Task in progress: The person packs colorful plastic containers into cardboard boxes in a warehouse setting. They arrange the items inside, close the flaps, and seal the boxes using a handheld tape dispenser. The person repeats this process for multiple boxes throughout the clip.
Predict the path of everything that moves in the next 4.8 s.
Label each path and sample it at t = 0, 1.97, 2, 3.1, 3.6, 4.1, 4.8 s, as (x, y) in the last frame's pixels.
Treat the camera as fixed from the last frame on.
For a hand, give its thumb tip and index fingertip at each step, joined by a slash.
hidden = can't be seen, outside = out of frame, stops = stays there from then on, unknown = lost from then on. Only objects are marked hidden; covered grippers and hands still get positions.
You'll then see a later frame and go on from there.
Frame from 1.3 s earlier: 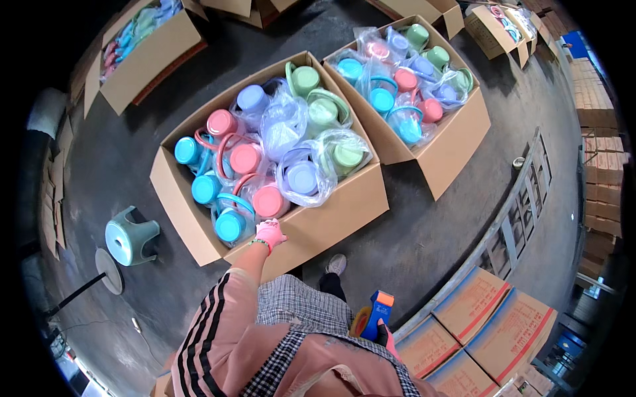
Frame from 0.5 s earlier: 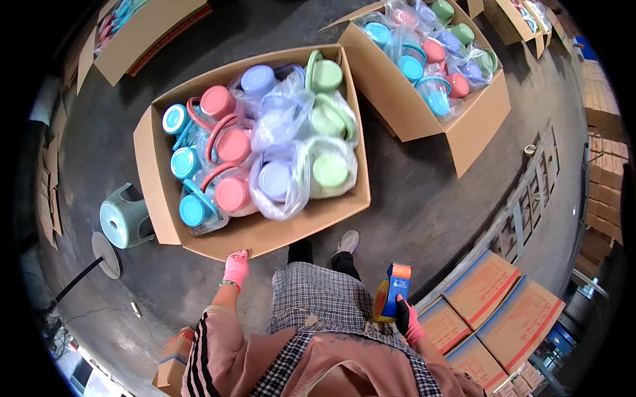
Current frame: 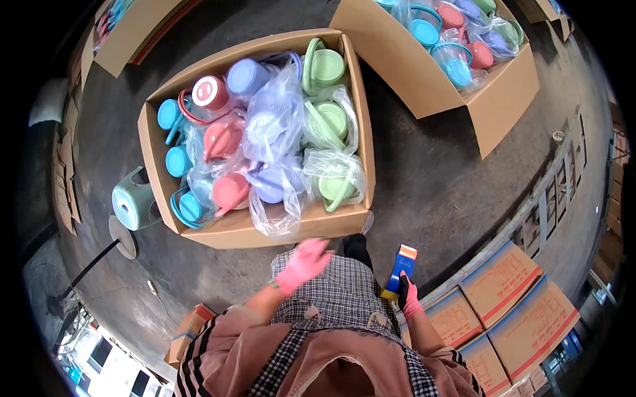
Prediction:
blue and orange tape dispenser: (400, 273) (422, 241) (423, 240) (344, 162) (328, 195) (321, 182) (300, 155)
cardboard box of plastic containers: (258, 141) (272, 162) (271, 162) (240, 163) (225, 171) (230, 161) (239, 155)
left hand: (330, 254)/(328, 242) (313, 207)/(313, 184) (312, 209)/(313, 185) (294, 230)/(274, 217) (273, 234)/(277, 240) (274, 137)/(278, 148) (220, 257)/(220, 257)
right hand: (403, 274)/(397, 276) (417, 258)/(407, 252) (420, 255)/(409, 249) (354, 157)/(352, 160) (345, 187)/(335, 185) (333, 176)/(328, 170) (303, 146)/(307, 153)

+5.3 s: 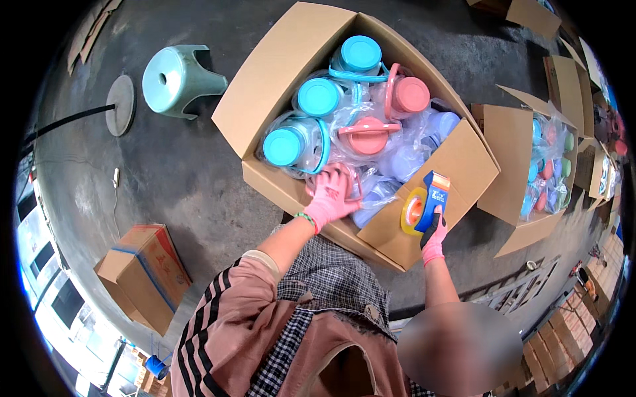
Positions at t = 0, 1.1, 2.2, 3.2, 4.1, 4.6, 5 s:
blue and orange tape dispenser: (426, 204) (425, 205) (424, 203) (423, 201) (483, 162) (504, 186) (437, 186)
cardboard box of plastic containers: (358, 139) (370, 136) (379, 149) (389, 153) (389, 143) (389, 148) (380, 149)
left hand: (356, 205)/(342, 175) (355, 119)/(362, 109) (304, 209)/(316, 185) (299, 258)/(284, 201) (348, 182)/(329, 141) (351, 183)/(332, 146) (360, 178)/(343, 140)
right hand: (440, 206)/(430, 208) (438, 208)/(427, 211) (438, 206)/(429, 208) (434, 201)/(425, 204) (484, 157)/(484, 168) (525, 194)/(508, 182) (440, 198)/(443, 191)

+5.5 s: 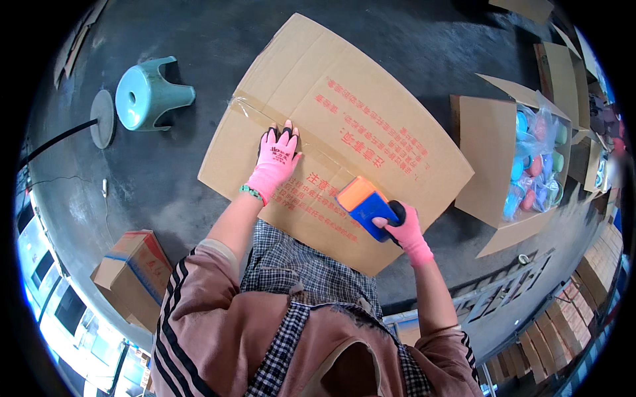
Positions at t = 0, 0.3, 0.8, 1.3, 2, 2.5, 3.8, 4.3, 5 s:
blue and orange tape dispenser: (367, 207) (372, 206) (371, 201) (298, 143) (297, 147) (437, 252) (432, 308) (439, 322) (445, 335)
cardboard box of plastic containers: (330, 151) (326, 145) (326, 145) (326, 145) (345, 147) (342, 168) (345, 163) (347, 158) (347, 158)
left hand: (299, 156)/(294, 134) (340, 175)/(349, 182) (347, 174)/(354, 178) (218, 79)/(220, 85) (240, 92)/(236, 88) (313, 152)/(302, 132) (388, 243)/(395, 223) (370, 273)/(360, 256) (497, 214)/(478, 218)
right hand: (375, 221)/(385, 211) (375, 219)/(385, 204) (374, 220)/(384, 201) (307, 157)/(324, 148) (301, 164)/(321, 157) (440, 265)/(447, 250) (432, 308)/(429, 307) (409, 338)/(399, 335) (443, 339)/(435, 342)

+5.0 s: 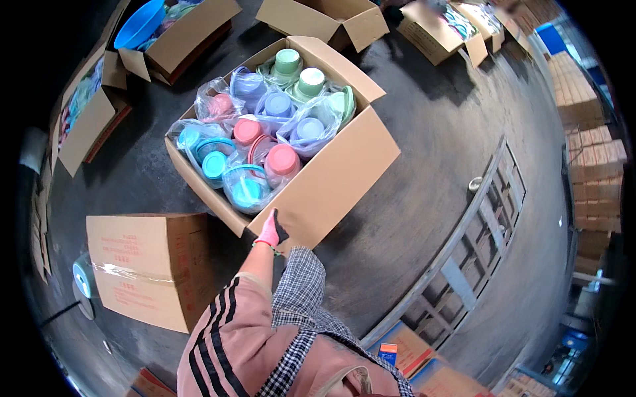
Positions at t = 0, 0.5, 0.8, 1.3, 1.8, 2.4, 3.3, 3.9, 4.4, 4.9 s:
blue and orange tape dispenser: (388, 355) (426, 231) (426, 169) (424, 138) (397, 125) (412, 114) (410, 117) (404, 107) (407, 109) (400, 73)
cardboard box of plastic containers: (276, 144) (273, 125) (276, 112) (275, 114) (273, 112) (272, 88) (272, 84) (274, 77) (279, 76) (280, 67)
left hand: (272, 206)/(281, 223) (283, 199)/(282, 212) (367, 142)/(360, 129) (306, 141)/(281, 147) (301, 99)/(285, 102) (326, 91)/(308, 81) (310, 89)/(279, 81) (324, 85)/(312, 81) (311, 89)/(301, 87) (316, 80)/(300, 59)
right hand: (382, 363)/(381, 369) (425, 231)/(425, 237) (425, 167)/(426, 174) (419, 135)/(424, 142) (392, 109)/(392, 115) (412, 101)/(412, 103) (412, 104)/(413, 105) (408, 97)/(406, 97) (410, 99)/(409, 99) (400, 77)/(400, 87)

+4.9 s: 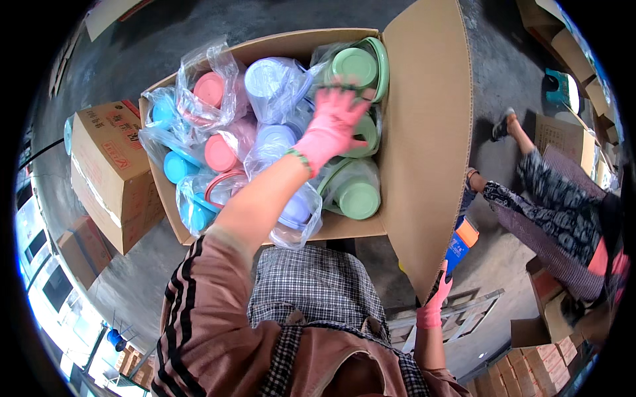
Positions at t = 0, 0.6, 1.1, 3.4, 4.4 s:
blue and orange tape dispenser: (456, 248) (457, 246) (449, 245) (345, 166) (342, 157)
cardboard box of plastic containers: (278, 139) (276, 136) (269, 138) (213, 165) (231, 163)
left hand: (361, 143)/(368, 92) (373, 123)/(390, 95) (334, 128)/(333, 92) (189, 237)/(185, 234) (208, 240)/(202, 225)
right hand: (445, 260)/(436, 258) (449, 267)/(444, 260) (446, 266)/(441, 256) (346, 164)/(354, 162) (342, 150)/(350, 151)

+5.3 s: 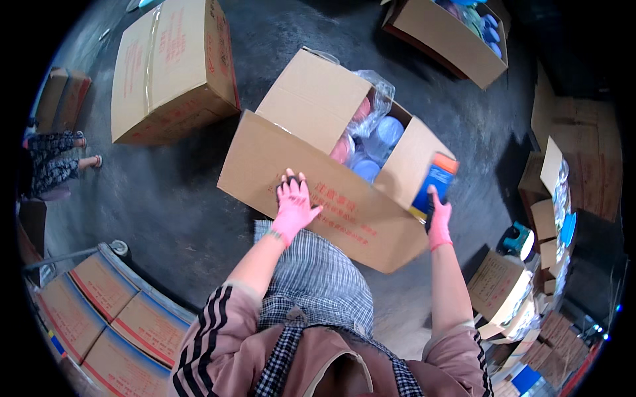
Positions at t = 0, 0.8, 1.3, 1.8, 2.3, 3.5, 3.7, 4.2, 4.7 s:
blue and orange tape dispenser: (434, 186) (466, 173) (479, 142) (401, 176) (408, 172) (372, 181) (372, 180) (330, 149) (316, 148)
cardboard box of plastic containers: (336, 164) (351, 155) (355, 149) (346, 160) (338, 155) (323, 147) (323, 147) (323, 147) (332, 141)
left hand: (317, 207)/(298, 173) (315, 202)/(288, 181) (315, 202)/(289, 183) (320, 197)/(296, 179) (308, 162)/(302, 143) (343, 165)/(348, 171) (343, 165)/(347, 172) (243, 104)/(241, 108) (268, 111)/(258, 118)
right hand: (431, 188)/(434, 194) (466, 165)/(460, 170) (486, 140)/(475, 135) (401, 186)/(405, 183) (411, 176)/(410, 177) (378, 186)/(384, 181) (376, 184)/(384, 180) (333, 153)/(345, 151) (313, 145)/(330, 149)

